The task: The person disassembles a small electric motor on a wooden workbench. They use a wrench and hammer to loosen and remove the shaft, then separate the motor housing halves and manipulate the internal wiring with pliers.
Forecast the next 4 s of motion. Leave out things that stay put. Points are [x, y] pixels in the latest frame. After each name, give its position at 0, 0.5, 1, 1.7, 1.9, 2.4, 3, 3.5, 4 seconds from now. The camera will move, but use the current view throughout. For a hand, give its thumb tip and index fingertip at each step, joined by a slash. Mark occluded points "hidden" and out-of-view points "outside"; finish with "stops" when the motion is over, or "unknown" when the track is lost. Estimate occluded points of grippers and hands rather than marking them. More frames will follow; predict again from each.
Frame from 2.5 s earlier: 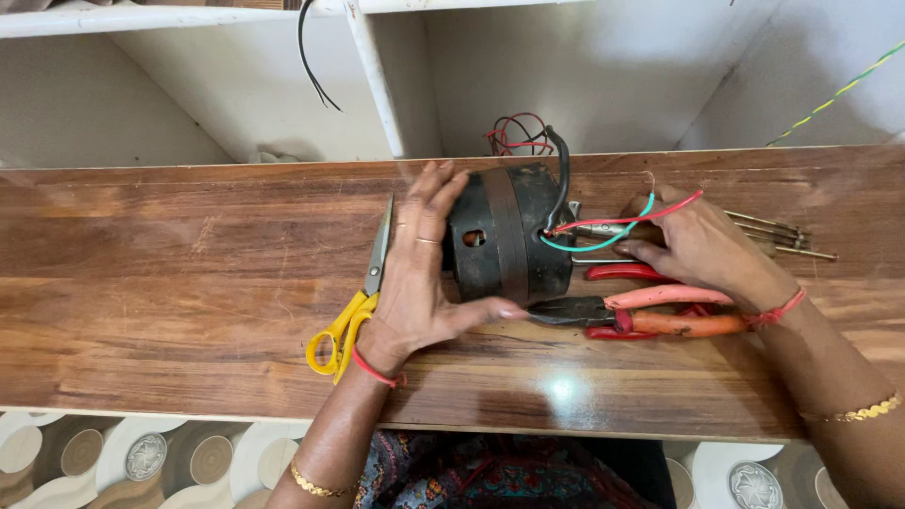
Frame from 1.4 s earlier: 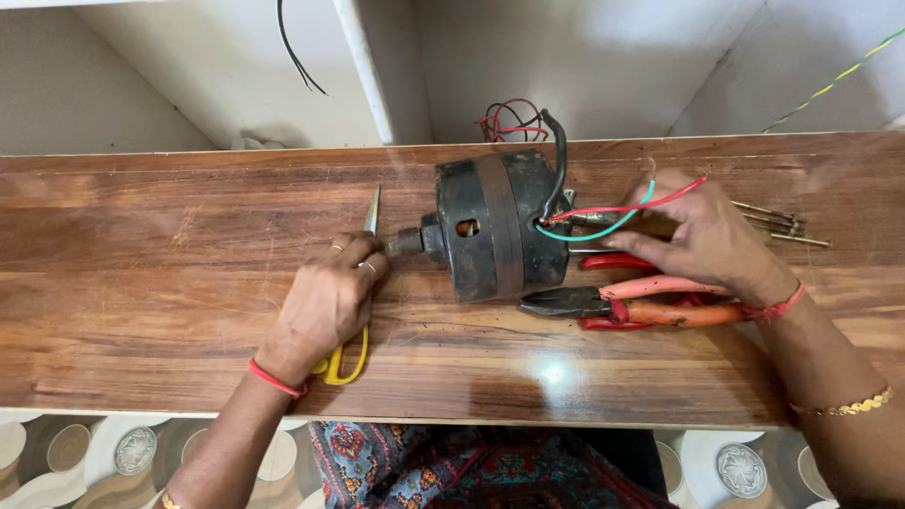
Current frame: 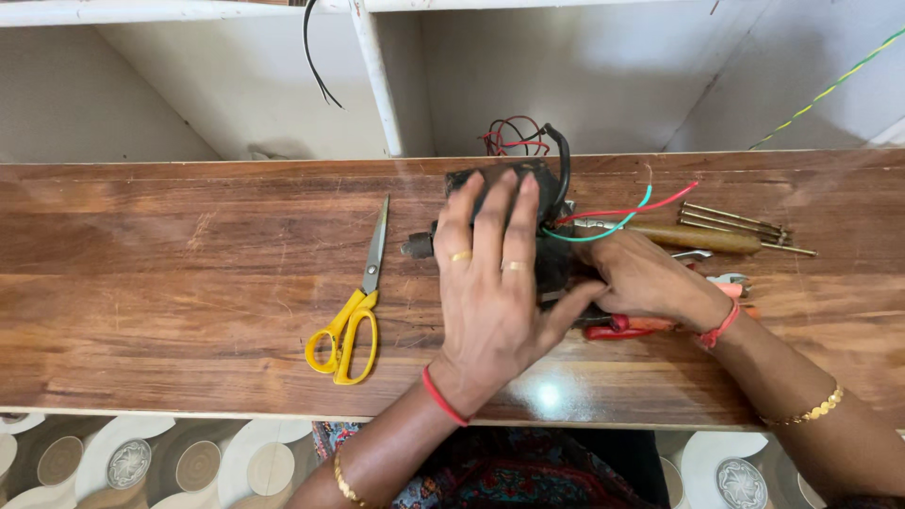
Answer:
black electric motor with wires: [506, 230] [516, 229] [518, 248] [510, 247] [512, 244] [515, 253] [523, 230] [527, 231] [517, 230]
silver ring wrench: [653, 257] [653, 257] [671, 262] [652, 262] [676, 239] [540, 162] [421, 159] [462, 156] [401, 162]
left hand: [585, 288]/[520, 198] [569, 211]/[548, 203] [565, 202]/[539, 204] [591, 212]/[532, 189] [594, 203]/[527, 180] [508, 189]/[498, 197] [453, 176]/[459, 168] [477, 175]/[475, 170] [428, 174]/[427, 166]
right hand: [590, 292]/[588, 272] [581, 285]/[583, 265] [579, 280]/[582, 268] [587, 273]/[598, 264] [652, 236]/[638, 230] [510, 101]/[504, 110] [561, 265]/[556, 205] [545, 313]/[566, 204] [546, 312]/[567, 209]

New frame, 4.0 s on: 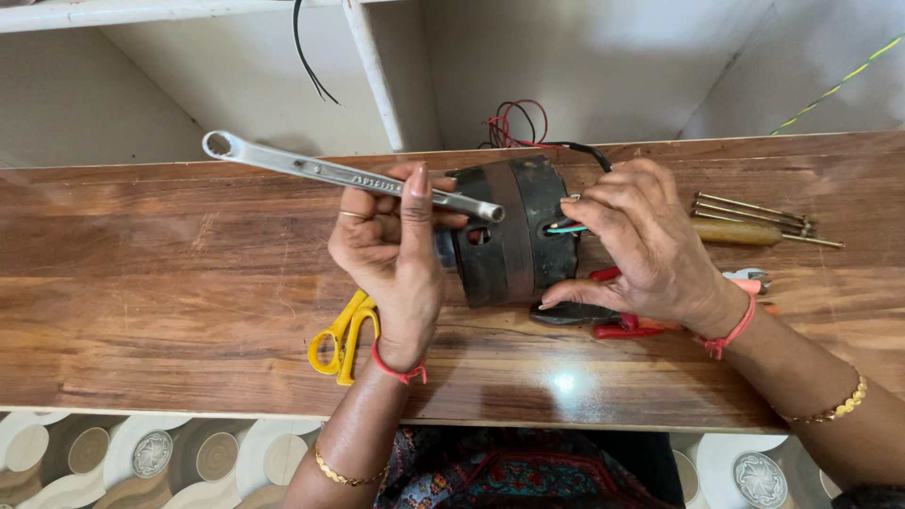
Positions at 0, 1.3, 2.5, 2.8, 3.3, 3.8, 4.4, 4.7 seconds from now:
silver ring wrench: [353, 178] [351, 203] [350, 201] [348, 199] [383, 212] [337, 238] [312, 228] [329, 227]
hammer with wooden handle: [699, 229] [699, 229] [283, 18] [152, 59] [134, 91] [183, 49] [175, 111] [173, 118]
left hand: [416, 177]/[416, 168] [408, 211]/[410, 206] [406, 207]/[415, 202] [403, 206]/[409, 200] [434, 216]/[441, 218] [412, 233]/[419, 230] [367, 226]/[396, 240] [386, 215]/[418, 222]
right hand: [546, 315]/[565, 208] [640, 227]/[683, 136] [434, 178]/[417, 125] [385, 169]/[366, 117] [370, 164]/[351, 113] [365, 154]/[349, 105] [326, 145]/[310, 97] [320, 142]/[304, 92]

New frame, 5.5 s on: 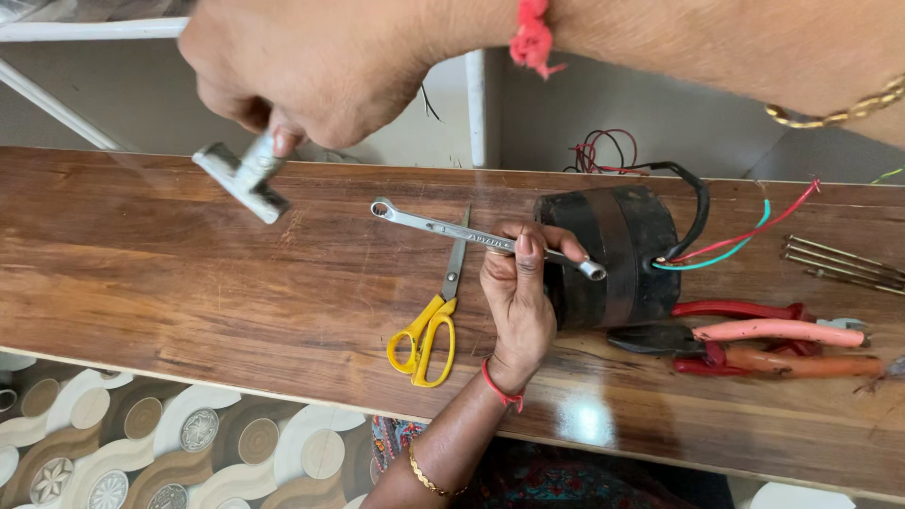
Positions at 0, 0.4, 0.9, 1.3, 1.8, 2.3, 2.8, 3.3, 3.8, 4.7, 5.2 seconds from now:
black electric motor with wires: [609, 257] [609, 257] [609, 257] [609, 257] [609, 257] [609, 257] [609, 257] [609, 257] [609, 257] [619, 261] [627, 254]
silver ring wrench: [486, 239] [463, 238] [470, 263] [485, 242] [489, 240] [496, 247] [488, 244] [491, 246] [417, 224] [501, 269] [512, 263]
hammer with wooden handle: [269, 144] [347, 136] [374, 138] [348, 143] [302, 144] [345, 185] [233, 176] [290, 198] [862, 328] [817, 287] [817, 287]
left hand: [526, 236]/[546, 240] [512, 229]/[523, 224] [541, 242]/[530, 222] [554, 236]/[549, 219] [555, 232]/[553, 214] [563, 235]/[564, 219] [558, 239]/[556, 223] [561, 238]/[557, 221] [456, 224]/[458, 201] [492, 286]/[484, 253] [604, 337]/[552, 180]
right hand: [404, 154]/[390, 106] [426, 154]/[413, 108] [445, 161]/[432, 115] [432, 159]/[417, 112] [433, 167]/[418, 120] [428, 165]/[412, 117] [455, 169]/[439, 123] [472, 187]/[449, 134] [863, 354]/[810, 290] [684, 338]/[680, 182] [655, 342]/[654, 213]

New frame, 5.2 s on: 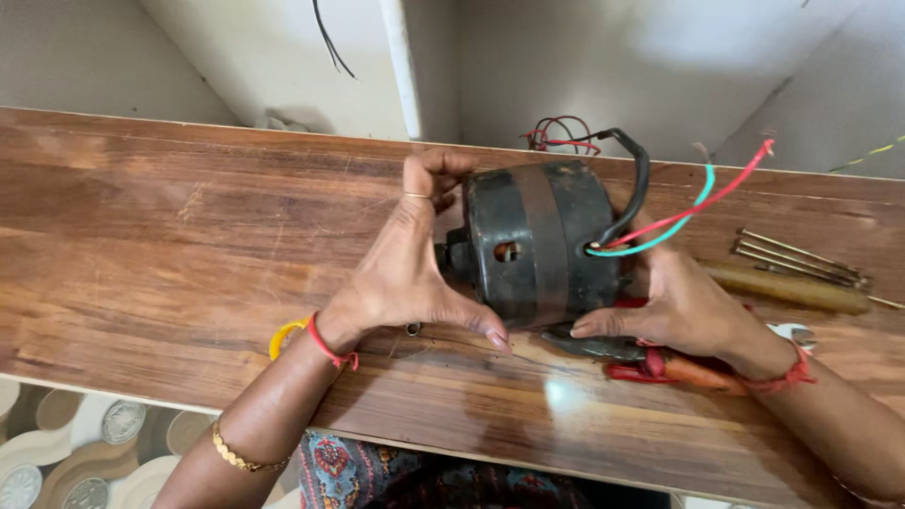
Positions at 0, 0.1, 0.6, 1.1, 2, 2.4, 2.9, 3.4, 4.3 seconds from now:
black electric motor with wires: [540, 245] [545, 247] [547, 251] [549, 252] [534, 231] [530, 228] [527, 226] [536, 231] [538, 231]
left hand: [511, 339]/[463, 157] [516, 352]/[478, 131] [503, 344]/[517, 173] [506, 346]/[517, 174] [460, 295]/[442, 231] [465, 281]/[436, 254] [485, 286]/[453, 291] [494, 298]/[460, 301] [448, 281]/[499, 334]
right hand: [578, 341]/[586, 198] [582, 340]/[587, 205] [579, 356]/[598, 205] [583, 355]/[600, 223] [601, 288]/[592, 203] [604, 272]/[590, 215] [614, 244]/[599, 197] [557, 338]/[617, 177] [563, 333]/[622, 184]

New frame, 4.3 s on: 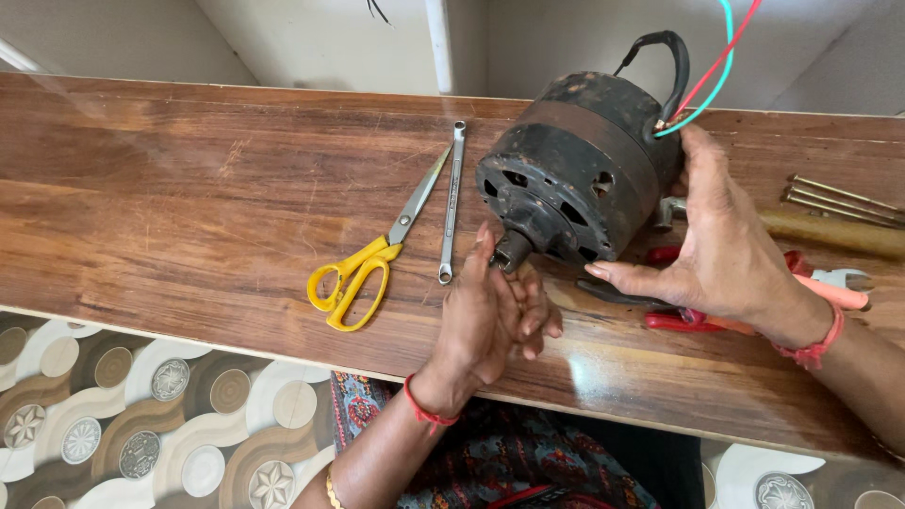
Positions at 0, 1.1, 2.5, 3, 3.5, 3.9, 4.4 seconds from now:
black electric motor with wires: [577, 170] [575, 171] [511, 140] [491, 134] [497, 131] [495, 136] [489, 146]
left hand: [479, 230]/[529, 285] [543, 260]/[495, 245] [562, 235]/[522, 250] [566, 236]/[527, 244] [518, 219]/[394, 54] [455, 144]/[405, 68] [431, 104]/[450, 106]
right hand: [597, 281]/[668, 118] [598, 281]/[663, 122] [591, 185]/[541, 47] [569, 147]/[463, 56] [606, 127]/[595, 24] [538, 220]/[572, 225] [564, 194]/[561, 223]

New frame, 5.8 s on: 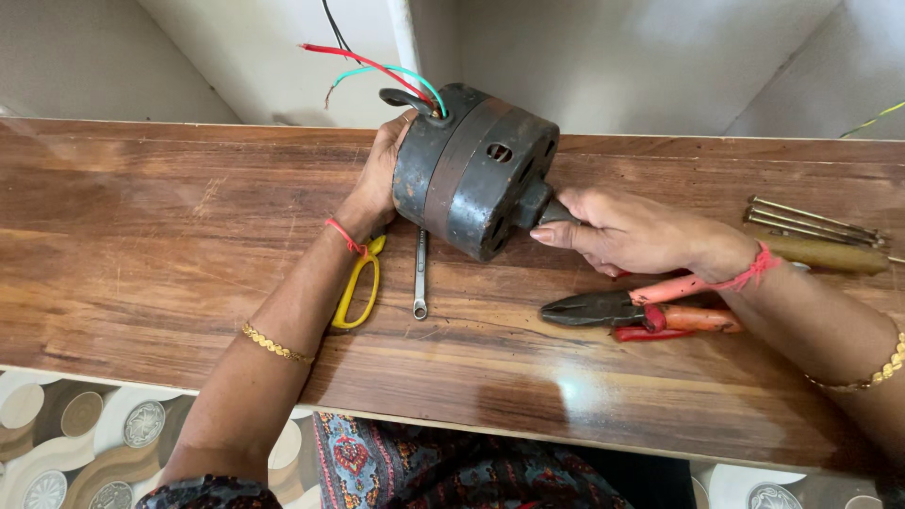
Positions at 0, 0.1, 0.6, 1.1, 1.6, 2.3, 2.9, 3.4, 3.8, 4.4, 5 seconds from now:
left hand: [412, 120]/[420, 114] [420, 122]/[440, 121] [421, 124]/[428, 114] [415, 115]/[422, 114] [429, 122]/[449, 136] [413, 132]/[433, 122] [420, 131]/[427, 119] [419, 127]/[442, 128] [413, 131]/[433, 124] [417, 132]/[433, 123] [411, 135]/[424, 127]
right hand: [545, 236]/[575, 245] [545, 236]/[564, 249] [550, 230]/[578, 258] [546, 231]/[584, 202] [574, 192]/[582, 240] [537, 247]/[588, 222] [567, 214]/[588, 243] [554, 219]/[593, 216] [573, 184]/[574, 249] [561, 218]/[589, 246] [543, 246]/[591, 225]

